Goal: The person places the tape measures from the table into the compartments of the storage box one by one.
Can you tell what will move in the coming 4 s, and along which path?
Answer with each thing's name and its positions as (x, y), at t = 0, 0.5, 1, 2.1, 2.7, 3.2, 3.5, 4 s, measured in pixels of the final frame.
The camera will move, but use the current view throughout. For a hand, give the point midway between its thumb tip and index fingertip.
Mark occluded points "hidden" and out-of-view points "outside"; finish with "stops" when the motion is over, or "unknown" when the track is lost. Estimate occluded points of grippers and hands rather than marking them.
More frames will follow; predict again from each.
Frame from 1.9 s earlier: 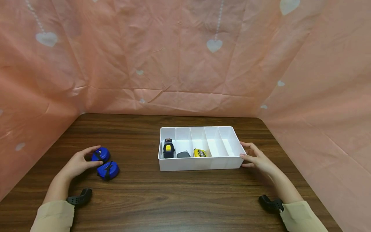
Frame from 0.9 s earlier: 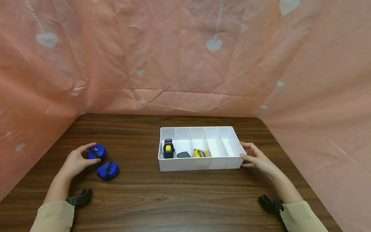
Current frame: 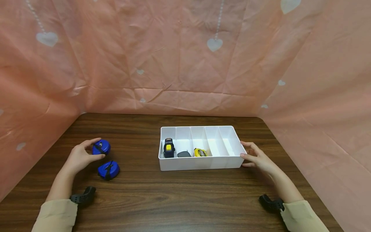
blue tape measure with black strap: (101, 148) (105, 143) (107, 141) (117, 136) (125, 133) (131, 131) (137, 129) (145, 128)
left hand: (106, 147) (110, 142) (112, 140) (123, 134) (130, 132) (136, 130) (142, 128) (150, 128)

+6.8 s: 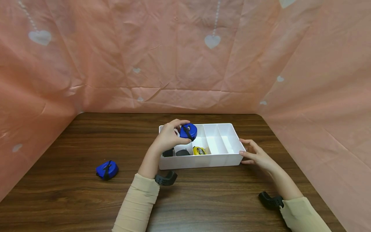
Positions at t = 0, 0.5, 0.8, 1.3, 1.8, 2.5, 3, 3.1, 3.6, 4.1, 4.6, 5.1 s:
blue tape measure with black strap: (188, 132) (197, 133) (201, 136) (207, 139) (210, 141) (212, 143) (214, 145) (214, 145) (214, 147) (217, 151) stops
left hand: (194, 132) (202, 133) (206, 135) (213, 139) (216, 141) (219, 143) (220, 145) (221, 145) (223, 146) (222, 150) stops

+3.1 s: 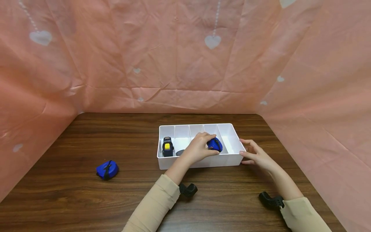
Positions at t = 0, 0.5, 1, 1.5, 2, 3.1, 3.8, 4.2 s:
left hand: (221, 145) (223, 146) (222, 150) (221, 150) (220, 148) (211, 146) (199, 147) (192, 147)

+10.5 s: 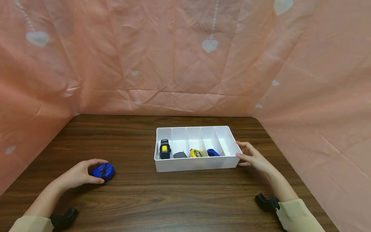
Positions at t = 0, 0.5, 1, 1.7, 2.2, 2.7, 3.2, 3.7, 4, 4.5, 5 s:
blue tape measure with black strap: (104, 171) (104, 172) (103, 168) (104, 162) (108, 160) (113, 156) (118, 154) (123, 152) (125, 150) (132, 149) (139, 147)
left hand: (110, 171) (110, 171) (110, 168) (111, 162) (115, 159) (121, 156) (126, 153) (131, 152) (133, 150) (140, 149) (147, 148)

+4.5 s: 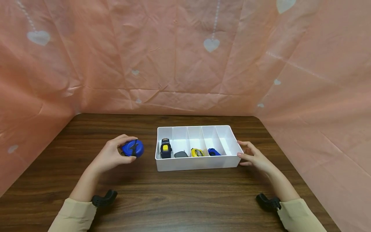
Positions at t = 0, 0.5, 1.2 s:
blue tape measure with black strap: (133, 148) (140, 147) (150, 145)
left hand: (141, 148) (148, 147) (157, 146)

